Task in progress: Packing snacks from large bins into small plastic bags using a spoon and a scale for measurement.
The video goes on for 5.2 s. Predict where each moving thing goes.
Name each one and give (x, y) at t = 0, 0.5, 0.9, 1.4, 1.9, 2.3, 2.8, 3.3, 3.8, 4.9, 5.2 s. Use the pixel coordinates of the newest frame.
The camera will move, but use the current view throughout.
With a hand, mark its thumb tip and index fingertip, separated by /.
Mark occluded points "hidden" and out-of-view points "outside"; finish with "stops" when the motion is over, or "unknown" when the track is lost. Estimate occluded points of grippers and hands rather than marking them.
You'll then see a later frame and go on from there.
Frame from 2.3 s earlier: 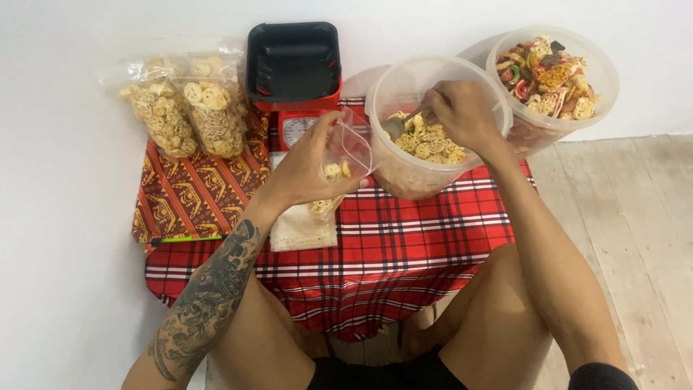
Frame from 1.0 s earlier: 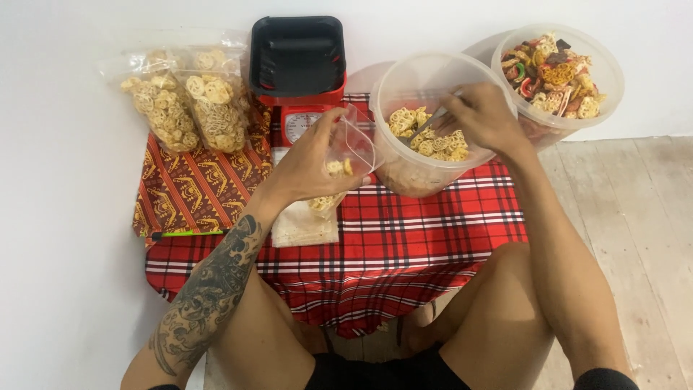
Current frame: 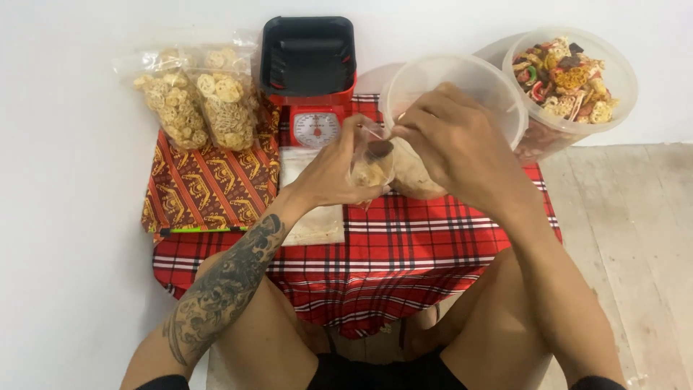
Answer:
metal spoon: (388, 141) (381, 154) (386, 152) (451, 107) (440, 140) (451, 142) (451, 142) (451, 142) (451, 142) (439, 132) (479, 120)
right hand: (401, 128)/(402, 131) (382, 161)/(383, 163) (397, 142)/(403, 147) (503, 70)/(510, 109) (445, 118)/(456, 121) (598, 97)/(634, 103) (614, 102)/(629, 96) (486, 133)/(497, 141) (472, 109)/(477, 105) (446, 131)/(443, 117) (478, 98)/(481, 108)

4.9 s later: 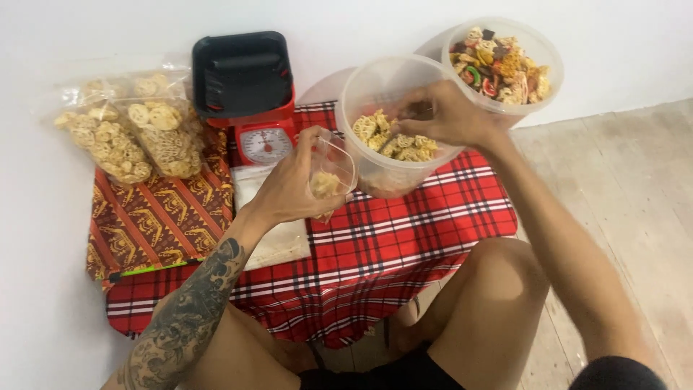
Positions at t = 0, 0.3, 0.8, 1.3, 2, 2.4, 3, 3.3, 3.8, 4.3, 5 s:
metal spoon: (390, 132) (425, 116) (423, 136) (413, 134) (418, 116) (427, 106) (417, 115) (418, 99) (418, 110) (399, 128) (416, 100)
left hand: (342, 201)/(325, 132) (350, 201)/(330, 132) (351, 198)/(329, 131) (351, 198)/(329, 132) (353, 190)/(326, 128) (357, 189)/(322, 128) (355, 190)/(321, 127) (358, 188)/(323, 128) (351, 181)/(315, 120) stops
right hand: (397, 130)/(392, 116) (421, 94)/(426, 103) (425, 116)/(427, 123) (416, 118)/(414, 121) (452, 86)/(442, 93) (460, 75)/(451, 82) (449, 82)/(440, 89) (459, 64)/(449, 66) (444, 80)/(435, 79) (411, 101)/(408, 112) (460, 70)/(449, 70)

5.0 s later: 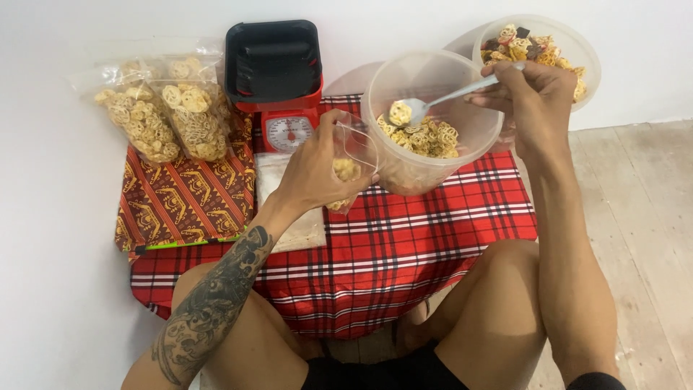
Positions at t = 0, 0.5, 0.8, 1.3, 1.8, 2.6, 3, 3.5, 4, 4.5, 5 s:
metal spoon: (450, 95) (446, 86) (423, 125) (436, 120) (452, 100) (424, 119) (426, 124) (443, 115) (415, 123) (424, 129) (430, 121)
right hand: (499, 68)/(487, 67) (498, 51)/(481, 54) (439, 108)/(433, 109) (470, 92)/(459, 100) (498, 70)/(488, 72) (443, 102)/(439, 108) (444, 100)/(438, 108) (486, 83)/(474, 90) (425, 108)/(419, 114) (430, 113)/(427, 119) (462, 93)/(451, 100)

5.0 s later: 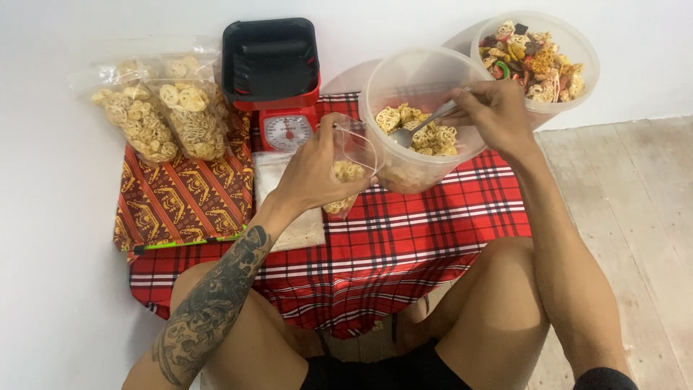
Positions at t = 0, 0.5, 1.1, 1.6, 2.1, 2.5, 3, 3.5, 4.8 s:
metal spoon: (428, 120) (444, 103) (439, 98) (447, 82) (417, 125) (425, 126) (434, 121) (426, 96) (358, 146)
right hand: (459, 93)/(449, 99) (488, 79)/(475, 81) (485, 68)/(472, 72) (495, 45)/(478, 54) (427, 110)/(421, 114) (447, 102)/(442, 107) (470, 91)/(459, 98) (463, 65)/(455, 66) (375, 145)/(363, 137)

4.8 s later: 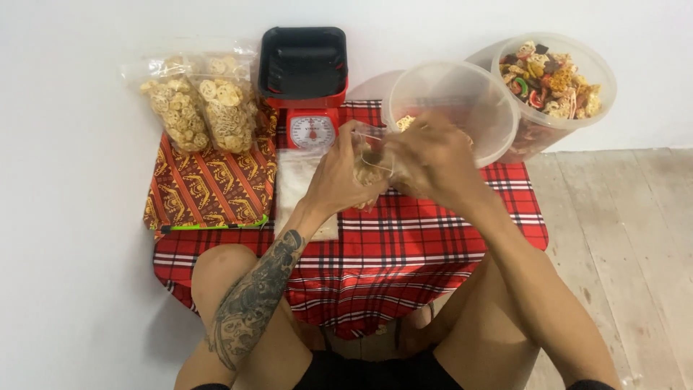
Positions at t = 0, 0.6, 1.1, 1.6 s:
metal spoon: (380, 148) (384, 146) (472, 107) (453, 130)
right hand: (396, 149)/(386, 140) (391, 158)/(391, 145) (496, 84)/(493, 86) (474, 105)/(471, 76)

